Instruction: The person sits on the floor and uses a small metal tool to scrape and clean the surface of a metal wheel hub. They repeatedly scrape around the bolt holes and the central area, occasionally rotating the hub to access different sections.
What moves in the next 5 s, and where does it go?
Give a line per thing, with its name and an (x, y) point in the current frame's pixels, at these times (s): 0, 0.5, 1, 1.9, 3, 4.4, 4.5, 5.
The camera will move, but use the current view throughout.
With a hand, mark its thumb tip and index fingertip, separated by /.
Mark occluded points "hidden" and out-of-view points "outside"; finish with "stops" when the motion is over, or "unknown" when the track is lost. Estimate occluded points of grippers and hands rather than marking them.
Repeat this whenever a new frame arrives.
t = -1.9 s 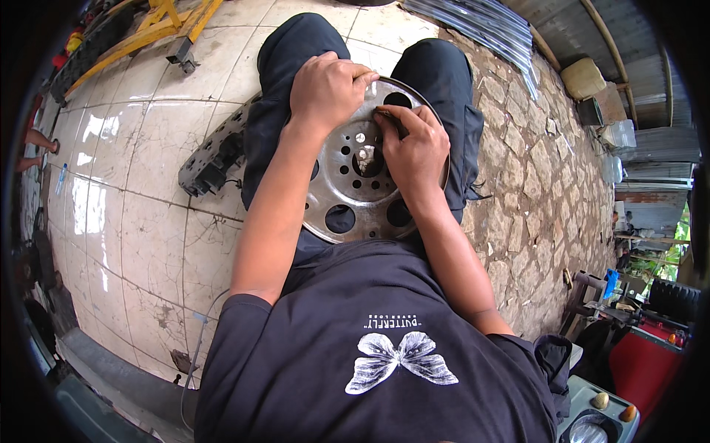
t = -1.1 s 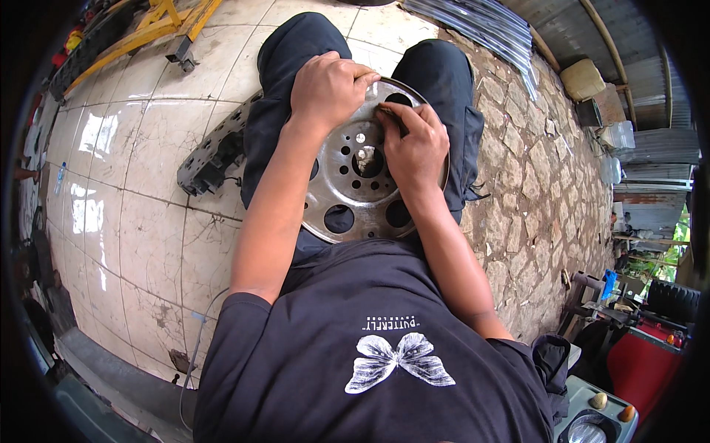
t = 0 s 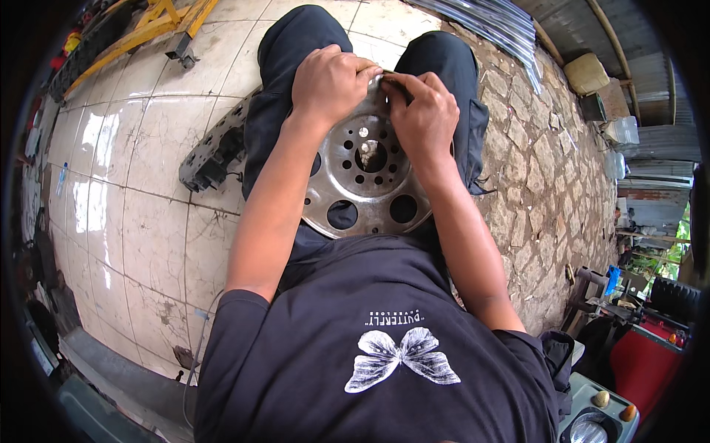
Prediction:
small dark folded abrasive piece: (388, 80) (387, 105) (426, 144) (401, 120) (393, 109) (397, 117) (376, 98) (383, 103)
right hand: (385, 92)/(388, 86) (388, 109)/(386, 102) (416, 145)/(422, 129) (398, 125)/(396, 111) (393, 116)/(390, 102) (390, 120)/(392, 109) (374, 105)/(374, 95) (382, 111)/(380, 100)

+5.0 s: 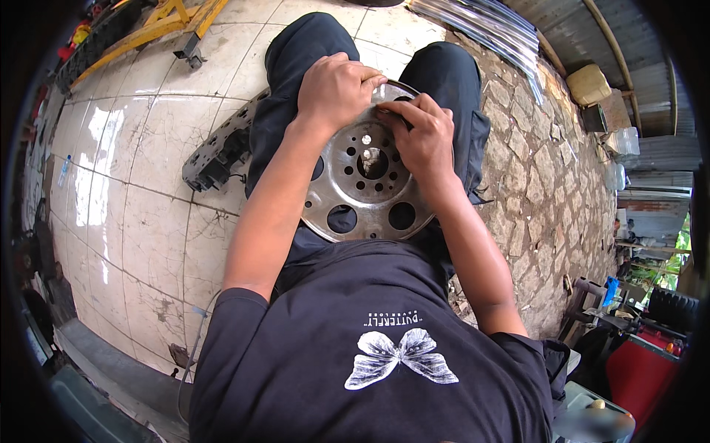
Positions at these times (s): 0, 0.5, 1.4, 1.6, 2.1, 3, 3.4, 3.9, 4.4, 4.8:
small dark folded abrasive piece: (386, 111) (380, 119) (439, 153) (438, 150) (363, 129) (388, 96) (389, 97) (379, 104) (389, 98) (389, 92)
left hand: (377, 77)/(374, 76) (374, 78)/(372, 75) (373, 78)/(371, 73) (384, 97)/(379, 90) (377, 132)/(374, 109) (390, 105)/(394, 94) (388, 107)/(393, 95) (376, 109)/(386, 94) (384, 103)/(394, 92) (383, 95)/(396, 86)
right hand: (384, 119)/(383, 108) (384, 127)/(378, 115) (432, 156)/(439, 140) (424, 152)/(438, 130) (383, 166)/(405, 131) (414, 144)/(433, 121) (409, 141)/(429, 115) (405, 139)/(429, 105) (407, 133)/(428, 104) (404, 133)/(425, 105)

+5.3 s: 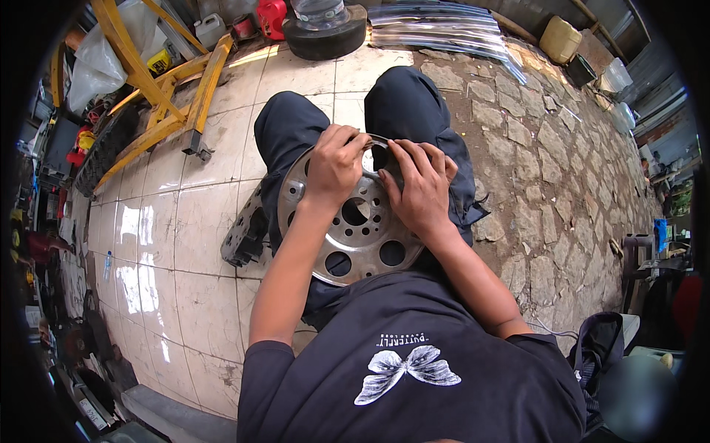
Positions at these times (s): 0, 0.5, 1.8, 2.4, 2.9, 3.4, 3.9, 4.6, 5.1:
small dark folded abrasive piece: (365, 145) (372, 144) (368, 149) (356, 156) (360, 151) (361, 148) (361, 148) (352, 159) (348, 181)
left hand: (362, 149)/(367, 138) (366, 148)/(372, 139) (361, 154)/(368, 144) (347, 161)/(356, 146) (353, 156)/(362, 143) (356, 154)/(362, 142) (354, 153)/(362, 140) (346, 163)/(351, 149) (345, 181)/(348, 168)

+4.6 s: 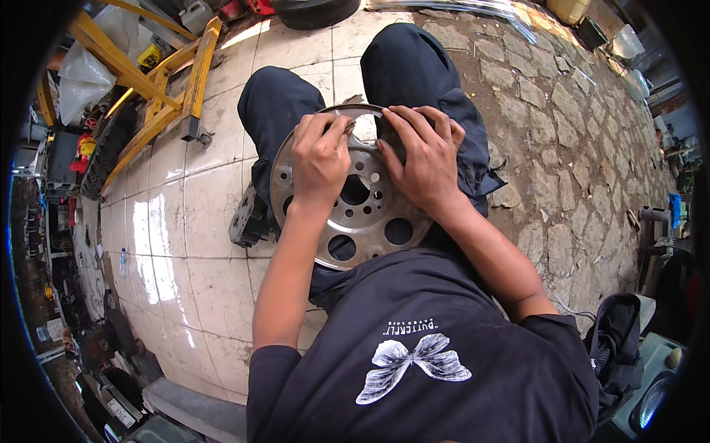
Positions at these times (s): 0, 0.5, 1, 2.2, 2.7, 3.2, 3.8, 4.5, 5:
round perforated metal hub plate: (354, 188) (353, 186) (348, 182) (364, 187) (364, 188) (369, 186) stops
small dark folded abrasive piece: (348, 127) (345, 152) (388, 181) (442, 121) (380, 113) (379, 113) (405, 125) (385, 116) (397, 123)
left hand: (342, 132)/(346, 116) (343, 152)/(345, 138) (375, 178)/(382, 160) (346, 97)/(335, 100) (351, 107)/(352, 104) (357, 104)/(357, 102) stops
right hand: (384, 145)/(389, 112) (384, 142)/(390, 110) (389, 173)/(370, 151) (433, 126)/(437, 112) (384, 111)/(374, 109) (393, 110)/(376, 109) (410, 121)/(399, 119) (397, 115)/(380, 112) (414, 127)/(395, 121)

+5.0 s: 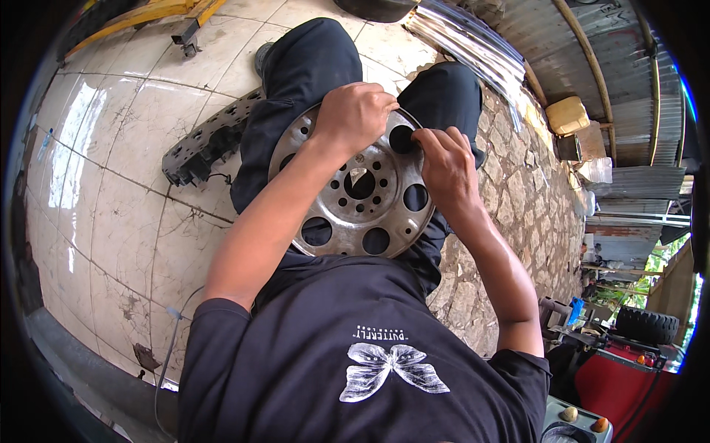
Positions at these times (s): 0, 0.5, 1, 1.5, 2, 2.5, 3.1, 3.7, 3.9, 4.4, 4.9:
small dark folded abrasive piece: (416, 140) (417, 140) (407, 130) (406, 126) (408, 128) (401, 127) (407, 131) (403, 130) (405, 127) (396, 131) (397, 124)
left hand: (393, 103)/(392, 102) (393, 104)/(394, 103) (393, 103)/(394, 101) (392, 103)/(394, 100) (393, 106)/(393, 103) (388, 95)/(400, 87) (389, 89)/(396, 85) stops
right hand: (427, 151)/(416, 138) (428, 151)/(416, 136) (420, 141)/(408, 126) (417, 133)/(404, 123) (420, 134)/(408, 125) (409, 130)/(399, 120) (405, 130)/(405, 121) (407, 131)/(401, 123) (408, 126)/(407, 119) (401, 133)/(394, 123) (405, 130)/(397, 122)

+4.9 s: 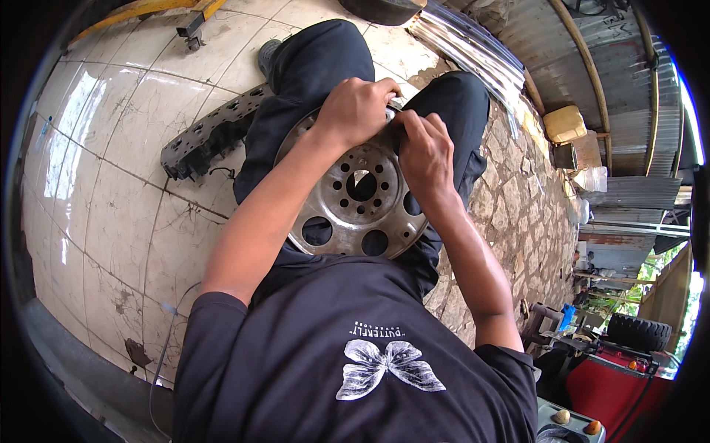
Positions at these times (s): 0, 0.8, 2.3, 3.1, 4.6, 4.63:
small dark folded abrasive piece: (398, 126) (445, 124) (388, 121) (383, 126) (381, 120) (382, 121)
left hand: (390, 95)/(396, 92) (387, 90)/(393, 88) (390, 125)/(393, 114) (379, 130)/(387, 120) (380, 122)/(388, 110) (379, 124)/(387, 112)
right hand: (407, 133)/(399, 124) (439, 128)/(447, 125) (401, 145)/(419, 124) (391, 150)/(414, 127) (382, 161)/(410, 131) (382, 161)/(409, 131)

